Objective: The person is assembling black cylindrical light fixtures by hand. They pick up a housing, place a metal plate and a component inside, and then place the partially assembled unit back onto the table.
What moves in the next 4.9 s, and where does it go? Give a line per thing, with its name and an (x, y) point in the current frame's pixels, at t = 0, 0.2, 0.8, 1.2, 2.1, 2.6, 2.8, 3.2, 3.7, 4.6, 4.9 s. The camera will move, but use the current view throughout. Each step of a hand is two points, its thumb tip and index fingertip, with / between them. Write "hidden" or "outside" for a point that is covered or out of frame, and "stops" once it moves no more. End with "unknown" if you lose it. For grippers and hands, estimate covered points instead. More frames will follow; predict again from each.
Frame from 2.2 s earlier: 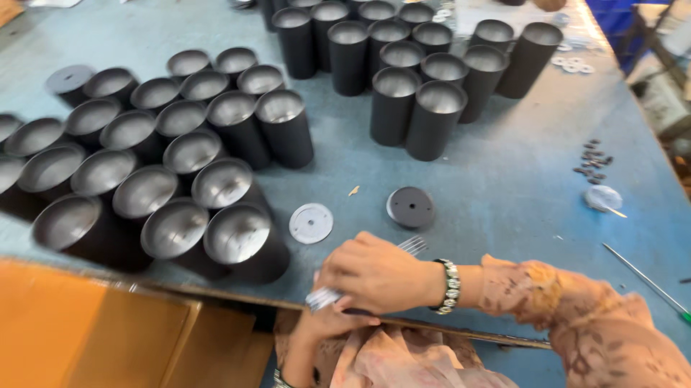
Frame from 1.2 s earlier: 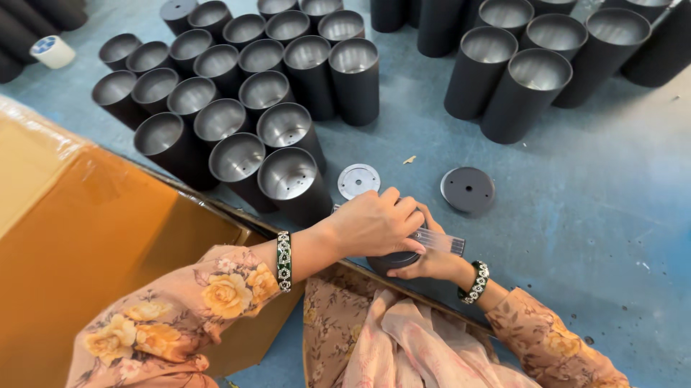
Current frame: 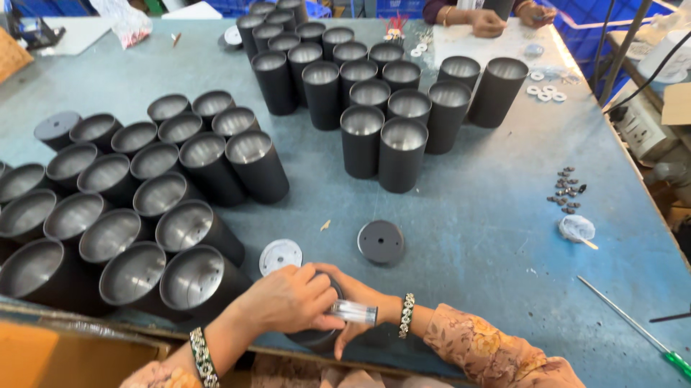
black cylindrical housing with end cap: (318, 321) (318, 310) (329, 288) (328, 285) (330, 284) (329, 294) (323, 294) (322, 297) (326, 297) (325, 294) (345, 291)
metal bar tool with two pins: (318, 306) (322, 301) (319, 295) (319, 292) (316, 297) (308, 303) (305, 308) (305, 312) (311, 312) (310, 309) (331, 304)
left hand: (336, 324)/(318, 300) (337, 319)/(324, 293) (341, 311)/(319, 281) (326, 283)/(315, 275) (333, 323)/(306, 274) (337, 345)/(314, 269) (335, 339)/(295, 262) (334, 346)/(288, 264) (343, 344)/(293, 269) (344, 337)/(300, 270) (368, 337)/(309, 268)
right hand: (337, 355)/(312, 271) (330, 344)/(310, 265) (326, 329)/(327, 254) (326, 324)/(329, 250) (331, 328)/(332, 253) (323, 321)/(327, 257) (319, 333)/(322, 261) (317, 328)/(317, 265) (319, 337)/(322, 266) (321, 328)/(325, 266) (339, 330)/(349, 262)

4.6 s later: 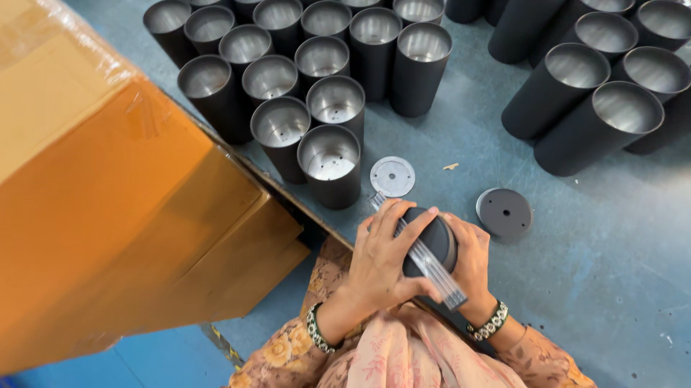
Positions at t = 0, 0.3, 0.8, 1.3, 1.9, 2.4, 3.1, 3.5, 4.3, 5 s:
black cylindrical housing with end cap: (431, 242) (450, 251) (461, 254) (481, 273) (412, 325) (413, 320) (423, 295) (466, 263) (419, 270) (453, 278)
metal bar tool with two pins: (418, 251) (439, 258) (484, 252) (536, 264) (461, 326) (470, 322) (479, 306) (529, 274) (431, 252) (458, 267)
left hand: (446, 297)/(429, 210) (466, 311)/(442, 214) (444, 325)/(412, 233) (457, 316)/(451, 231) (396, 375)/(386, 289) (392, 355)/(381, 290) (398, 319)/(388, 262) (441, 296)/(431, 239) (431, 312)/(417, 228) (456, 319)/(487, 265)
right hand: (414, 271)/(449, 218) (426, 282)/(469, 226) (565, 274)/(589, 228) (509, 230)/(497, 232) (462, 285)/(438, 289) (475, 284)/(444, 281) (481, 264)/(456, 263) (519, 239)/(516, 224) (413, 278)/(424, 214) (441, 333)/(476, 235)

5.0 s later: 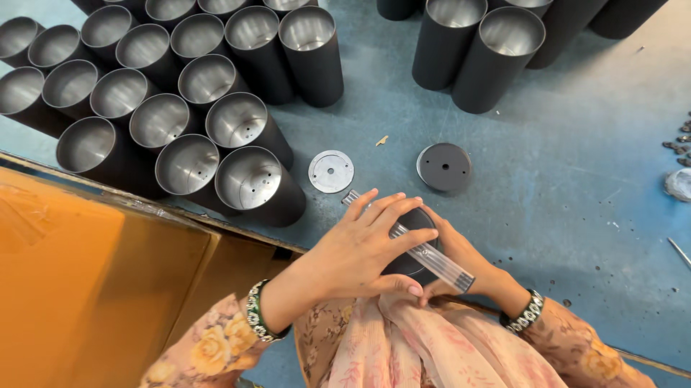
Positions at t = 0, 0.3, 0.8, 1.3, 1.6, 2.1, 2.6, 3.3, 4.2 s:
black cylindrical housing with end cap: (411, 250) (398, 264) (404, 254) (398, 257) (397, 256) (396, 244) (435, 250) (539, 218) (543, 248)
metal bar tool with two pins: (408, 241) (405, 248) (411, 240) (409, 240) (408, 236) (422, 172) (383, 205) (392, 206) (392, 206)
left hand: (419, 293)/(430, 231) (425, 275)/(423, 243) (437, 273)/(419, 234) (434, 267)/(407, 226) (432, 267)/(408, 222) (420, 191)/(402, 174) (382, 198)/(370, 175) (364, 206)/(359, 190) (365, 203)/(361, 192)
right hand: (418, 307)/(419, 201) (407, 287)/(408, 199) (398, 287)/(413, 206) (396, 283)/(414, 207) (393, 276)/(414, 210) (395, 281)/(404, 211) (432, 288)/(452, 208) (486, 232)/(504, 179) (472, 288)/(513, 235)

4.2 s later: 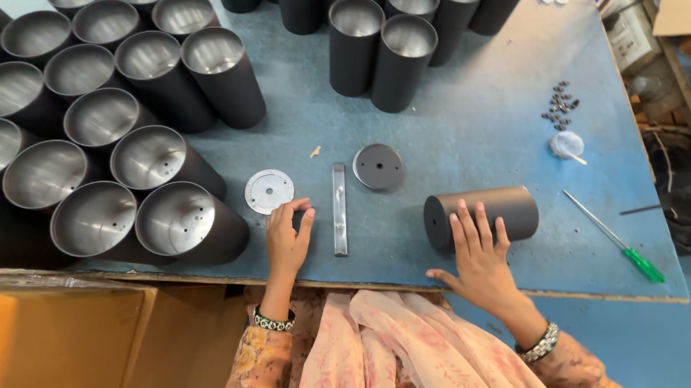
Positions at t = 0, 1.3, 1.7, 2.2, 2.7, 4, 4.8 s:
black cylindrical housing with end cap: (480, 219) (476, 191) (480, 214) (467, 216) (459, 212) (469, 229) (458, 237)
right hand: (430, 271)/(454, 213) (510, 194)/(502, 191) (512, 208)/(503, 204) (492, 211)/(486, 206) (457, 239)/(462, 230) (488, 249)/(487, 247) (499, 245)/(483, 237)

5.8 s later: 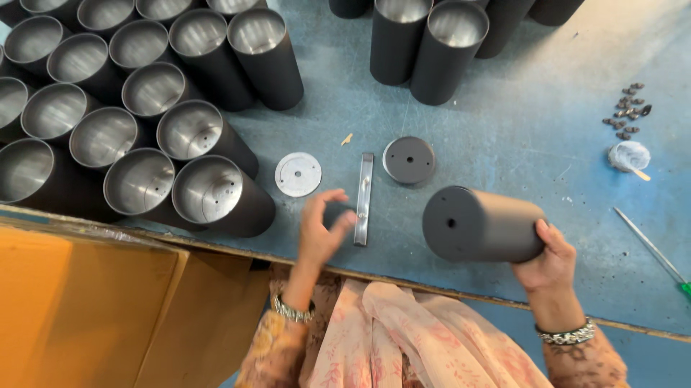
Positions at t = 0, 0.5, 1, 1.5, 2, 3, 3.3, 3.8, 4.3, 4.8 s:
black cylindrical housing with end cap: (483, 225) (404, 203) (471, 221) (628, 68) (619, 76) (592, 99) stops
metal bar tool with two pins: (364, 199) (364, 199) (364, 199) (364, 199) (364, 199) (360, 206) (417, 166) (427, 218) (398, 215) (373, 238)
black cylindrical housing: (222, 196) (222, 196) (222, 196) (222, 196) (222, 196) (223, 229) (239, 247) (313, 237) (339, 253) (347, 257)
round end plate with holes: hidden hidden hidden hidden hidden hidden hidden (333, 218) (372, 239) (387, 240)
left hand: (363, 222)/(348, 196) (429, 238)/(389, 166) (447, 259)/(425, 186) (396, 239)/(395, 220) (389, 247)/(388, 233) (240, 279)/(237, 214) (239, 280)/(200, 229) (246, 264)/(272, 229) (276, 267)/(300, 237) (285, 268)/(304, 242)
right hand: (533, 221)/(513, 209) (447, 200)/(430, 188) (430, 258)/(484, 195) (576, 72)/(668, 58) unknown

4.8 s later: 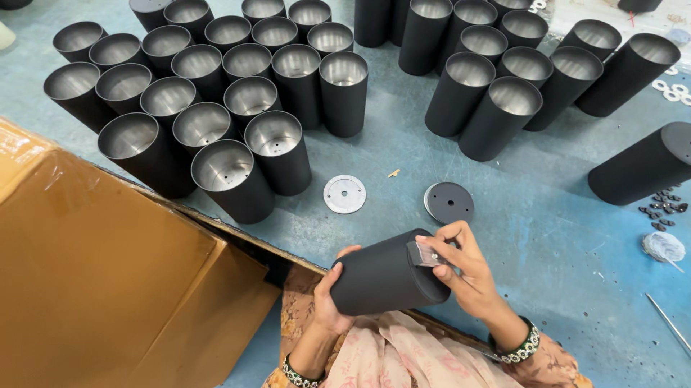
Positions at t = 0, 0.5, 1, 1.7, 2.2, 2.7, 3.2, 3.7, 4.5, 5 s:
metal bar tool with two pins: (432, 253) (440, 247) (417, 284) (417, 260) (421, 260) (421, 251) (467, 227) (494, 239) (502, 276) (479, 271)
black cylindrical housing: (388, 274) (390, 277) (378, 290) (358, 274) (358, 269) (358, 265) (366, 249) (358, 243) (382, 150) (412, 66)
round end plate with holes: (432, 265) (443, 257) (434, 290) (421, 269) (432, 258) (432, 254) (441, 240) (452, 225) stops
left hand: (339, 264)/(358, 247) (347, 296)/(339, 250) (329, 289)/(350, 269) (322, 302)/(308, 246) (321, 291)/(316, 245) (323, 283)/(318, 243) (358, 275)/(322, 226) (354, 263)/(320, 223) (398, 166)/(372, 110) (428, 85)/(442, 28)
right hand: (433, 271)/(422, 242) (442, 257)/(429, 233) (426, 296)/(416, 268) (425, 259)/(410, 242) (438, 258)/(428, 245) (436, 261)/(432, 257) (463, 234)/(477, 225) (491, 244)/(511, 237) (520, 269)/(515, 255) (479, 265)/(489, 248)

